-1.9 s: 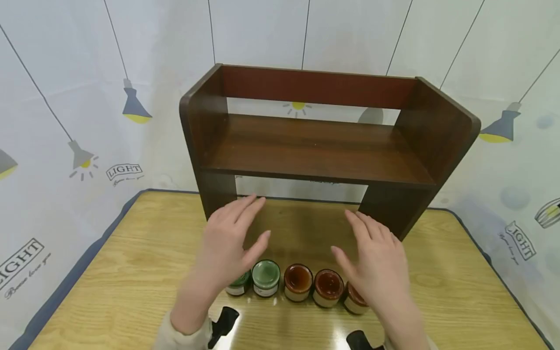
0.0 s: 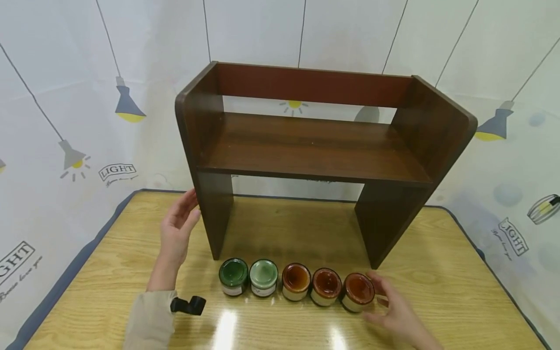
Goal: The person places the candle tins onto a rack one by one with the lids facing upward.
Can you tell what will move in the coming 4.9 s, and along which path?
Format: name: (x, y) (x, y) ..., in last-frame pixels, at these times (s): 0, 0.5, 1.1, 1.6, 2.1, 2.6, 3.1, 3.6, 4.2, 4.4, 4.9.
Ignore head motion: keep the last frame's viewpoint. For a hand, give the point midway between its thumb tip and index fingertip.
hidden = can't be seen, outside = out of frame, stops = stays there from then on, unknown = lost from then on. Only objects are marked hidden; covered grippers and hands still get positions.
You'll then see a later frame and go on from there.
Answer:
amber candle jar with black lid: (358, 293) (358, 291) (359, 292) (360, 291) (368, 287) (375, 282) (376, 277) (373, 273) (369, 262) (365, 257) (357, 243)
right hand: (359, 287) (352, 289) (350, 290) (351, 291) (357, 284) (363, 279) (366, 273) (365, 270) (361, 258) (357, 254) (349, 243)

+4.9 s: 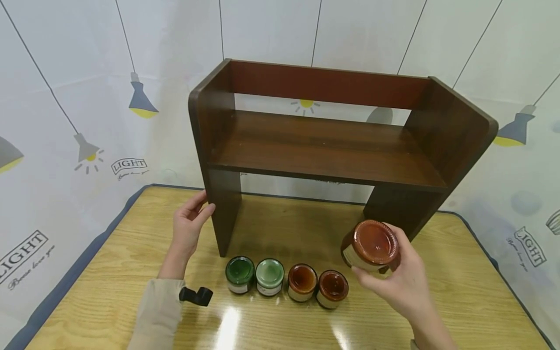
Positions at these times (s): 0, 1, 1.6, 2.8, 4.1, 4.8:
amber candle jar with black lid: (372, 249) (345, 214) (327, 194) (293, 173) (243, 131) (242, 128)
right hand: (359, 246) (336, 218) (328, 195) (291, 162) (241, 123) (237, 119)

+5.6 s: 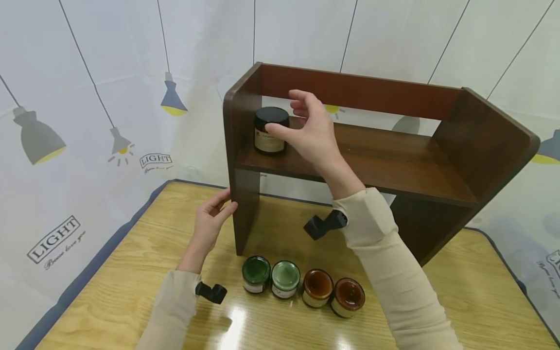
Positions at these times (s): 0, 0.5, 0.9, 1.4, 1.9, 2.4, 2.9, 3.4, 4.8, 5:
right hand: (279, 115) (293, 127) (299, 152) (299, 181) (307, 204) (315, 229) (325, 248) (341, 264) (341, 290) (342, 291)

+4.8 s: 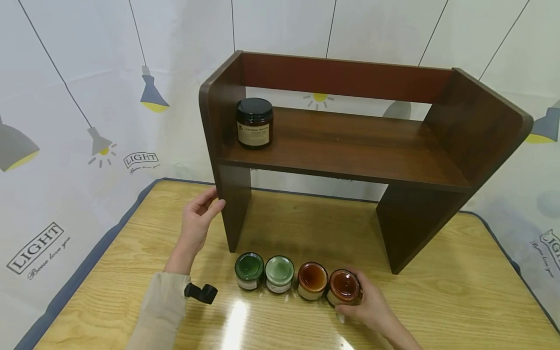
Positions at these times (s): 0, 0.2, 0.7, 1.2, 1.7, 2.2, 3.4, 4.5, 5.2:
amber candle jar with black lid: (344, 289) (344, 289) (346, 287) (346, 286) (347, 286) (352, 280) (372, 253) (362, 242) (356, 243)
right hand: (336, 283) (336, 283) (339, 281) (339, 281) (339, 283) (344, 278) (363, 251) (362, 240) (357, 236)

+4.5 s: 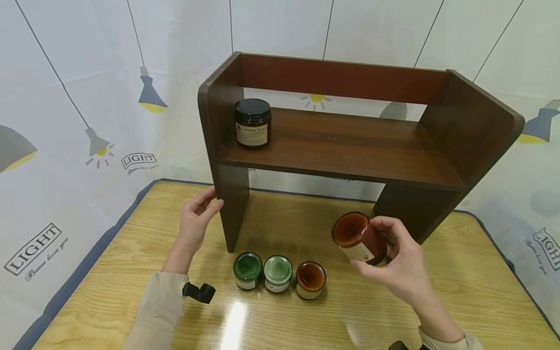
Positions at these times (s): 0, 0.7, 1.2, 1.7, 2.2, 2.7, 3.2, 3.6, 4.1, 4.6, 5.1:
amber candle jar with black lid: (359, 239) (353, 241) (353, 239) (345, 234) (341, 220) (338, 182) (330, 154) (318, 139) (303, 131) (294, 128) (292, 127)
right hand: (359, 239) (355, 235) (352, 228) (340, 224) (334, 210) (332, 172) (322, 143) (311, 129) (296, 121) (290, 119) (288, 118)

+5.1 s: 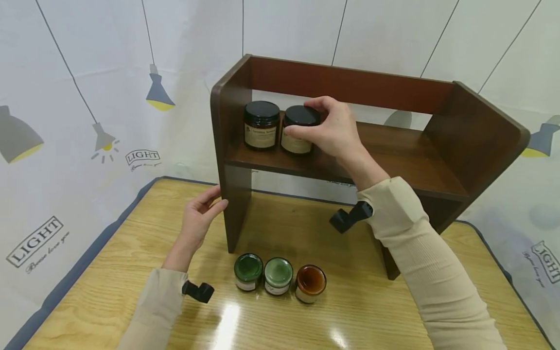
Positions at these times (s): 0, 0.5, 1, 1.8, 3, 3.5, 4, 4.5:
right hand: (296, 121) (297, 119) (311, 122) (332, 151) (333, 221) (326, 243) (319, 258) (315, 268)

